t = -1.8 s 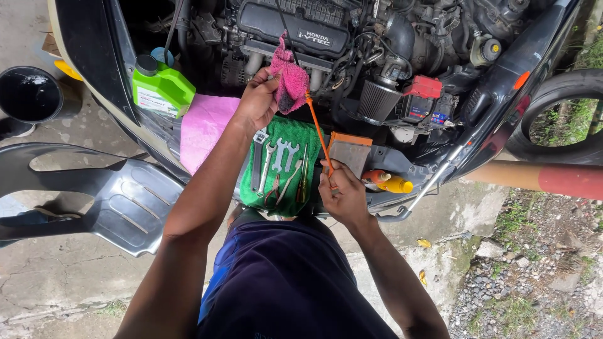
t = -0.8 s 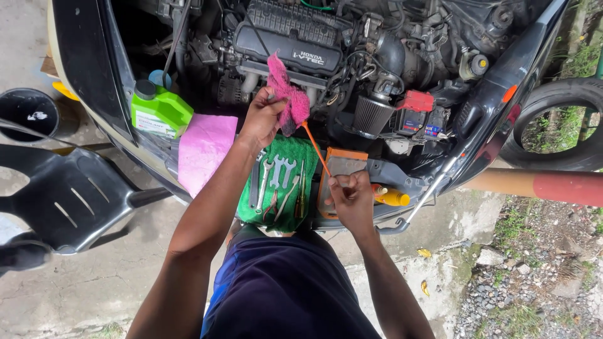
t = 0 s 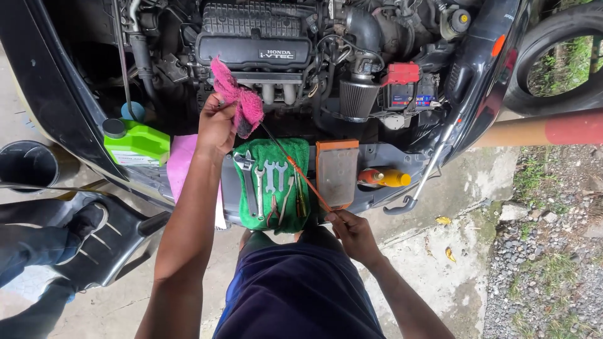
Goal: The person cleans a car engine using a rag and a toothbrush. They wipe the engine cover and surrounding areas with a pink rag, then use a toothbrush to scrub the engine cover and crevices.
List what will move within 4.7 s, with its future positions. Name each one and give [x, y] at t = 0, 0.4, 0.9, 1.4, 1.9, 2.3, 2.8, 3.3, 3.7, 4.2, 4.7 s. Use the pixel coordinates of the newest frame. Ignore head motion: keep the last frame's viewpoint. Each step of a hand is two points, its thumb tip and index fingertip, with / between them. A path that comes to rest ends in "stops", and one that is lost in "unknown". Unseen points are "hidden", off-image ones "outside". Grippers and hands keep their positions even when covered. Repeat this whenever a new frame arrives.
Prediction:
pink knitted rag: [239, 100] [243, 108] [228, 117] [224, 127] [218, 125] [222, 123] stops
orange-handled oil dipstick: [288, 158] [333, 180] [352, 159] [281, 125] [273, 116] [271, 115] [269, 113] [263, 111] [255, 110] stops
left hand: [241, 103]/[232, 99] [243, 112]/[239, 101] [229, 118]/[220, 114] [223, 130]/[214, 126] [220, 127]/[210, 122] [223, 122]/[213, 119] [223, 124]/[213, 120] [226, 124]/[218, 121] stops
right hand: [330, 214]/[325, 224] [396, 238]/[386, 234] [405, 191]/[401, 186] [312, 141]/[320, 145] [303, 129]/[307, 132] [300, 125]/[304, 130] [297, 122]/[302, 128] [287, 121]/[289, 122] [272, 120]/[268, 114] [262, 116]/[264, 112] [260, 117]/[263, 115]

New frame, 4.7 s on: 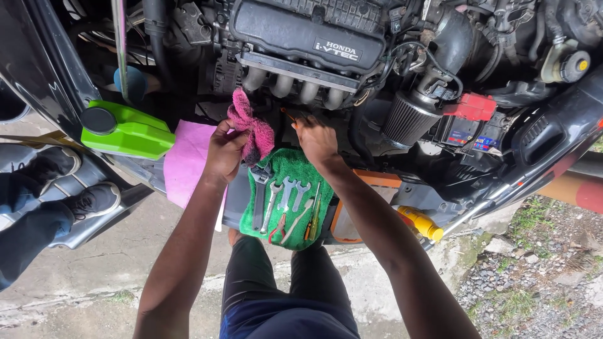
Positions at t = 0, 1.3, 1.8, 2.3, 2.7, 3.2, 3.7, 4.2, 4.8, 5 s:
orange-handled oil dipstick: [285, 111] hidden hidden hidden hidden hidden hidden hidden [288, 110] [291, 123]
left hand: [254, 127]/[245, 123] [263, 131]/[253, 127] [258, 126]/[249, 123] [262, 127]/[253, 125] [258, 125]/[248, 123] [262, 120]/[252, 118] stops
right hand: [294, 125]/[298, 122] [281, 121]/[279, 124] [272, 116]/[279, 107] [268, 105]/[270, 114] [273, 111]/[272, 117] [270, 111]/[273, 117] [275, 117]/[275, 120] [287, 117]/[284, 120] [312, 117]/[308, 130] [296, 127]/[301, 141]

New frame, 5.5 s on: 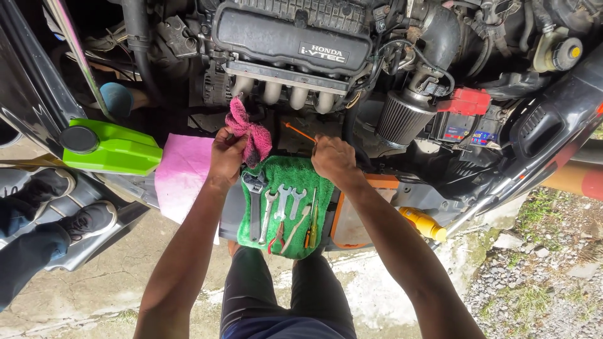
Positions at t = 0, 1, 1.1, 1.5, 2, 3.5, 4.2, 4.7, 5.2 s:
pink knitted rag: [249, 133] [255, 138] [254, 138] [252, 142] [259, 147] [274, 147] [280, 142] [274, 130] [263, 127]
orange-handled oil dipstick: [287, 125] [311, 141] [316, 141] [336, 157] [369, 178] [329, 150] [298, 160] [306, 154] [347, 184]
left hand: [248, 130]/[240, 131] [254, 134]/[245, 134] [255, 135]/[247, 136] [253, 137]/[244, 138] [256, 144]/[248, 145] [268, 146]/[265, 142] [276, 138]/[270, 131] [275, 128]/[263, 121] [265, 130]/[255, 113]
right hand: [317, 147]/[319, 149] [363, 165]/[361, 170] [370, 166]/[369, 169] [407, 186]/[401, 189] [438, 214]/[428, 219] [365, 209]/[356, 207] [329, 196]/[317, 196] [365, 204]/[355, 204] [417, 228]/[407, 231]

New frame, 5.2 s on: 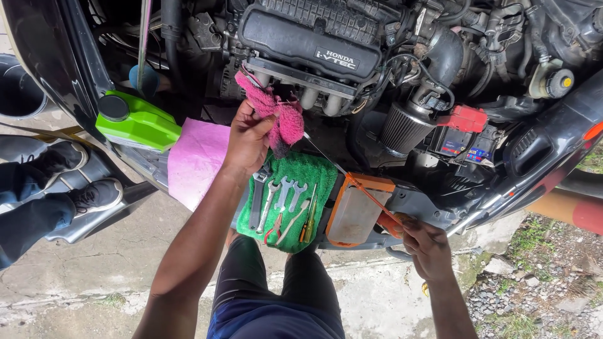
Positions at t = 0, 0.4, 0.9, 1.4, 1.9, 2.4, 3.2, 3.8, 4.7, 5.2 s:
pink knitted rag: [276, 113] [265, 107] [282, 116] [283, 124] [270, 130] [239, 123] [241, 136] [238, 136] stops
orange-handled oil dipstick: [347, 175] [405, 214] [372, 126] [311, 149] [320, 178] [396, 199] [314, 134] [311, 128] [305, 128] [303, 127]
left hand: [278, 116]/[270, 99] [265, 113]/[257, 91] [280, 112]/[274, 104] [285, 121]/[277, 114] [269, 136]/[265, 116] [243, 128]/[237, 116] [249, 136]/[235, 137] [246, 133]/[229, 138] stops
right hand: [408, 225]/[398, 227] [485, 270]/[474, 266] [391, 220]/[390, 212] [351, 204]/[346, 193] [382, 246]/[381, 230] [485, 276]/[497, 270] [349, 165]/[347, 165] [346, 156]/[343, 156] [341, 156]/[338, 159] [336, 155]/[333, 156]

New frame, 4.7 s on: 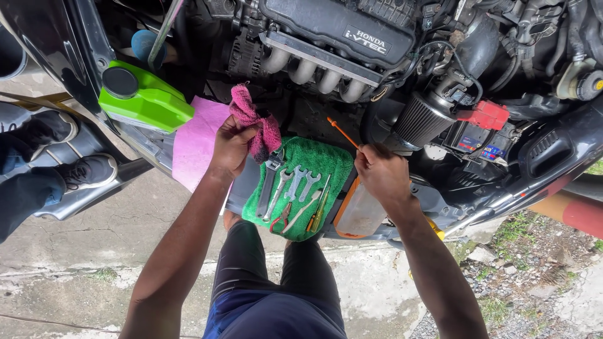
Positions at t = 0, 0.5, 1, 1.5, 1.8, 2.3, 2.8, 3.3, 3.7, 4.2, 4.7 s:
pink knitted rag: [255, 122] [253, 123] [255, 122] [253, 122] [259, 122] [262, 131] [286, 150] [293, 157] [289, 154] [268, 142] [260, 140]
orange-handled oil dipstick: [329, 120] [326, 118] [305, 111] [296, 97] hidden hidden hidden [291, 100] stops
left hand: [266, 119]/[248, 126] [265, 119]/[246, 127] [265, 123]/[248, 128] [267, 121]/[251, 122] [272, 121]/[255, 122] [264, 136]/[256, 130] [286, 161]/[269, 152] [303, 184]/[288, 168] [291, 172]/[275, 157] [274, 157]/[256, 147] [268, 152]/[251, 143]
right hand: [364, 152]/[361, 155] [359, 150]/[356, 152] [325, 139]/[325, 140] [309, 116]/[307, 109] [303, 113]/[299, 110] [287, 96]/[291, 87] [300, 158]/[306, 134] [312, 178]/[312, 156] [294, 216]/[302, 213] [295, 211]/[299, 213] [301, 215]/[302, 215]

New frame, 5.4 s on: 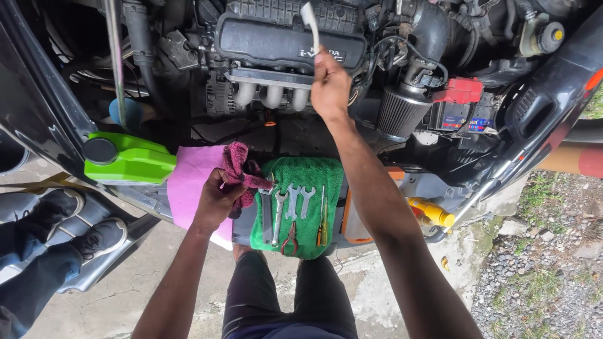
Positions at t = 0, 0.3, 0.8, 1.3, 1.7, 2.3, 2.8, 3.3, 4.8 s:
white toothbrush: [314, 33] [285, 50] [293, 32] outside [306, 22] outside [314, 5] [315, 12] [305, 64]
right hand: [322, 64]/[312, 61] [302, 73]/[299, 82] [319, 41]/[308, 38] outside [331, 27]/[319, 24] [331, 3]/outside [334, 11]/[326, 8] [334, 16]/[327, 14] [313, 86]/[309, 91]

